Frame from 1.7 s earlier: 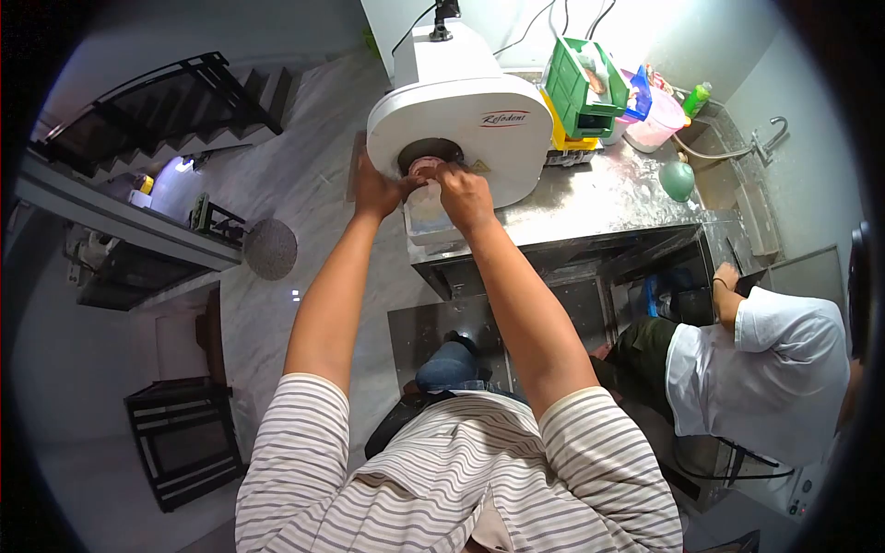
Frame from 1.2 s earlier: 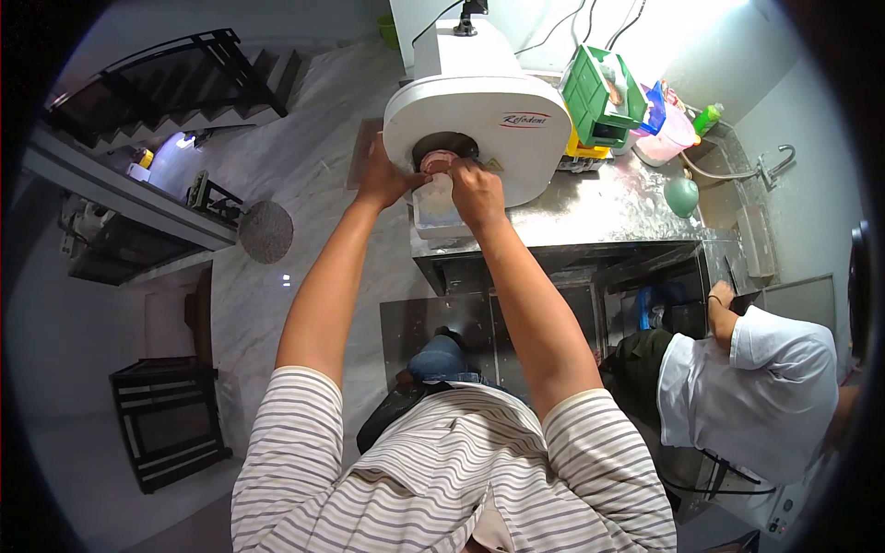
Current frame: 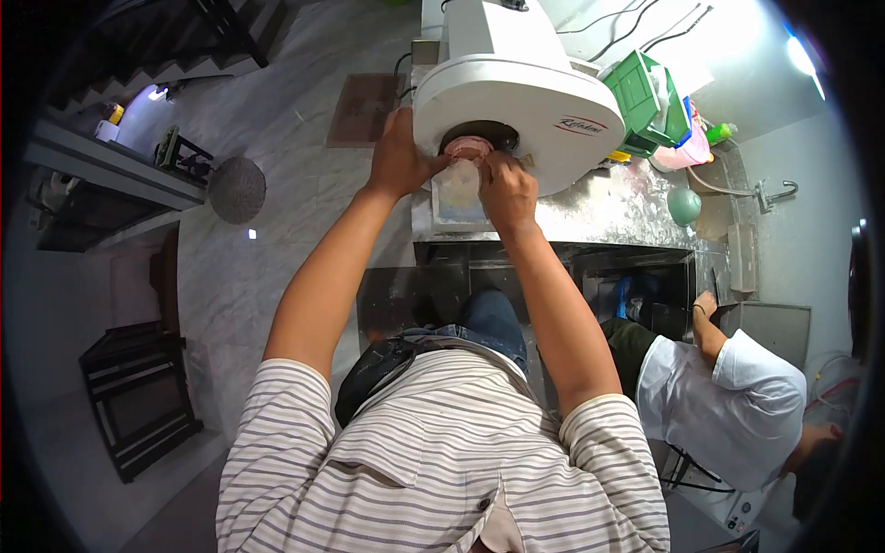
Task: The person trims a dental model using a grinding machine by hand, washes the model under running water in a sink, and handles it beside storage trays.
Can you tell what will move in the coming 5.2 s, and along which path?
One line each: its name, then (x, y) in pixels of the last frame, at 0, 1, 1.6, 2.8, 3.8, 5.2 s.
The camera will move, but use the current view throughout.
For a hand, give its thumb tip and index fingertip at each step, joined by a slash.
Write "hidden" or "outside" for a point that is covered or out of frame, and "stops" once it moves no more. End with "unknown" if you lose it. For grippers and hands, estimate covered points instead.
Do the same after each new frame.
pink dental model: (467, 149) (467, 150) (468, 150) (467, 151) (470, 149) (474, 190)
left hand: (451, 158)/(423, 112) (454, 163)/(424, 112) (465, 163)/(423, 114) (465, 158)/(424, 111) (464, 158)/(428, 108) (464, 203)/(455, 186)
right hand: (480, 162)/(486, 162) (485, 162)/(486, 161) (485, 163)/(485, 161) (483, 161)/(485, 161) (481, 158)/(486, 160) (480, 217)/(493, 189)

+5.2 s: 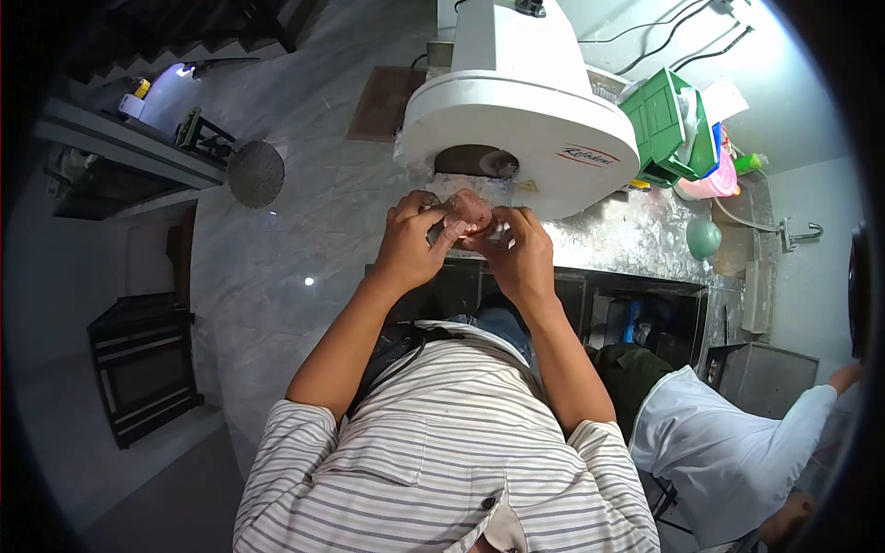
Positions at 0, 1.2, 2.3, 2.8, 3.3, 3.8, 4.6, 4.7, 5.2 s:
pink dental model: (469, 213) (464, 192) (456, 190) (458, 191) (458, 194) (459, 193) (451, 201) stops
left hand: (457, 227)/(449, 207) (445, 212)/(439, 198) (434, 199)/(425, 196) (444, 214)/(431, 200) (449, 217)/(430, 190) (448, 217)/(424, 189) (436, 208)/(423, 190) stops
right hand: (472, 242)/(490, 213) (476, 216)/(488, 185) (472, 221)/(481, 205) (463, 221)/(478, 211) (459, 227)/(470, 220) (466, 225)/(487, 208) (474, 230)/(494, 203) stops

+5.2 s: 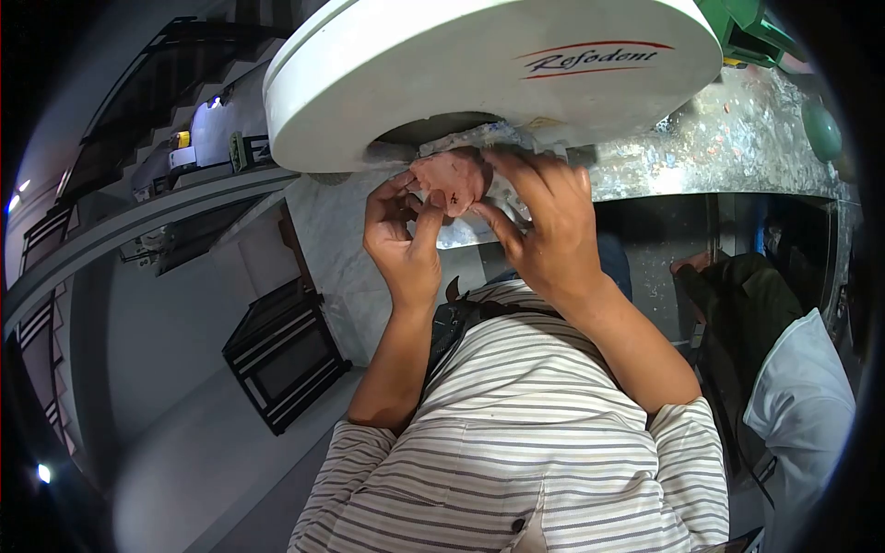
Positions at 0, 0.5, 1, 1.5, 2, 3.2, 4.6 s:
pink dental model: (449, 181) (459, 161) (457, 157) (456, 156) (455, 156) (459, 152) (461, 164)
left hand: (438, 194)/(413, 177) (463, 195)/(431, 177) (467, 190)/(442, 180) (471, 186)/(445, 173) (465, 185)/(441, 175) (467, 182)/(442, 173) (452, 182)/(431, 167)
right hand: (484, 210)/(496, 166) (484, 197)/(494, 158) (491, 181)/(485, 162) (499, 171)/(484, 148) (500, 171)/(492, 153) (501, 171)/(492, 146) (481, 204)/(485, 194)

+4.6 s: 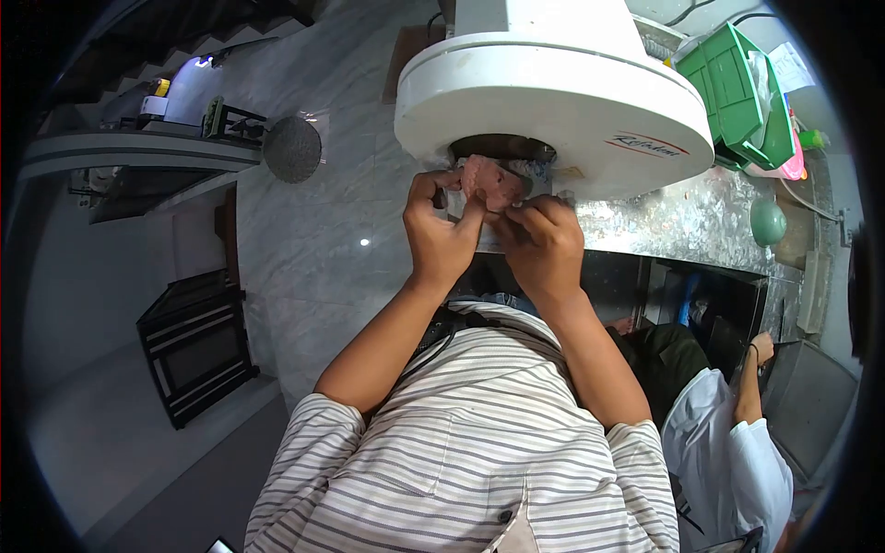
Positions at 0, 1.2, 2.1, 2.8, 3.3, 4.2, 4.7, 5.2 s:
pink dental model: (492, 182) (482, 165) stops
left hand: (477, 196)/(463, 178) (485, 179)/(476, 193) (483, 179)/(475, 189) (481, 176)/(476, 182) (483, 170)/(478, 180) (483, 177)/(476, 196) stops
right hand: (499, 220)/(509, 212) (499, 170)/(500, 184) (495, 168)/(501, 183) (496, 166)/(501, 178) stops

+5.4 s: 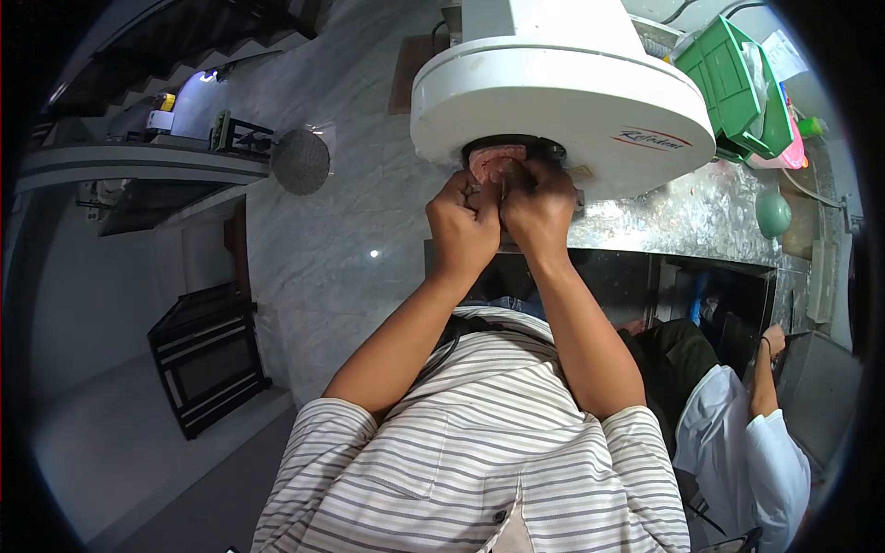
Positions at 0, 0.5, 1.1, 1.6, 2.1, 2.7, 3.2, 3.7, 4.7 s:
left hand: (492, 177)/(484, 199) (495, 172)/(490, 188) (498, 172)/(495, 180) (493, 183)/(486, 179) (490, 179)/(486, 179) (494, 173)/(487, 176) (492, 178)/(486, 180) (495, 174)/(486, 174) (496, 166)/(488, 186)

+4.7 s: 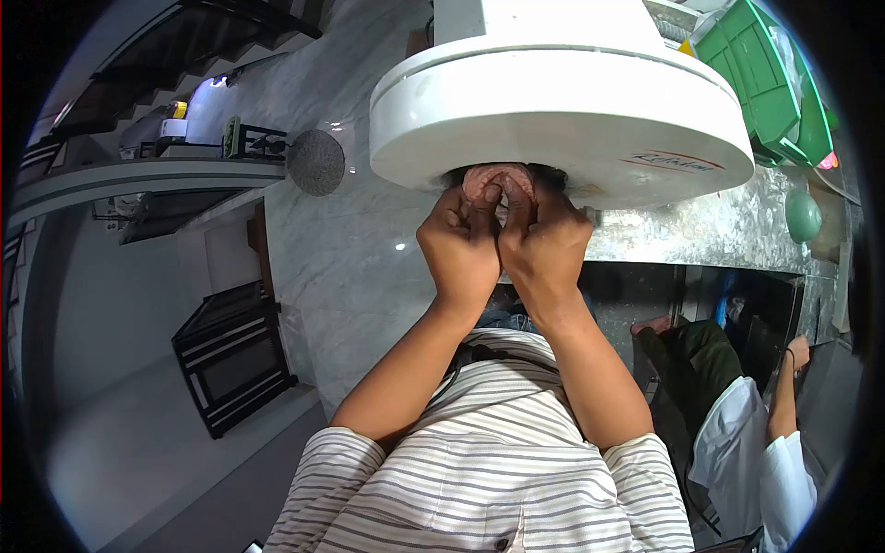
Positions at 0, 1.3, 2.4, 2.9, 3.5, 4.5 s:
left hand: (491, 185)/(484, 207) (478, 186)/(487, 200) (482, 180)/(493, 193) (487, 177)/(494, 186) (491, 175)/(498, 184) (477, 198)/(466, 196)
right hand: (523, 187)/(523, 188) (511, 188)/(515, 205) (517, 189)/(519, 211) (513, 185)/(523, 217) (518, 192)/(519, 201) (512, 192)/(526, 185)

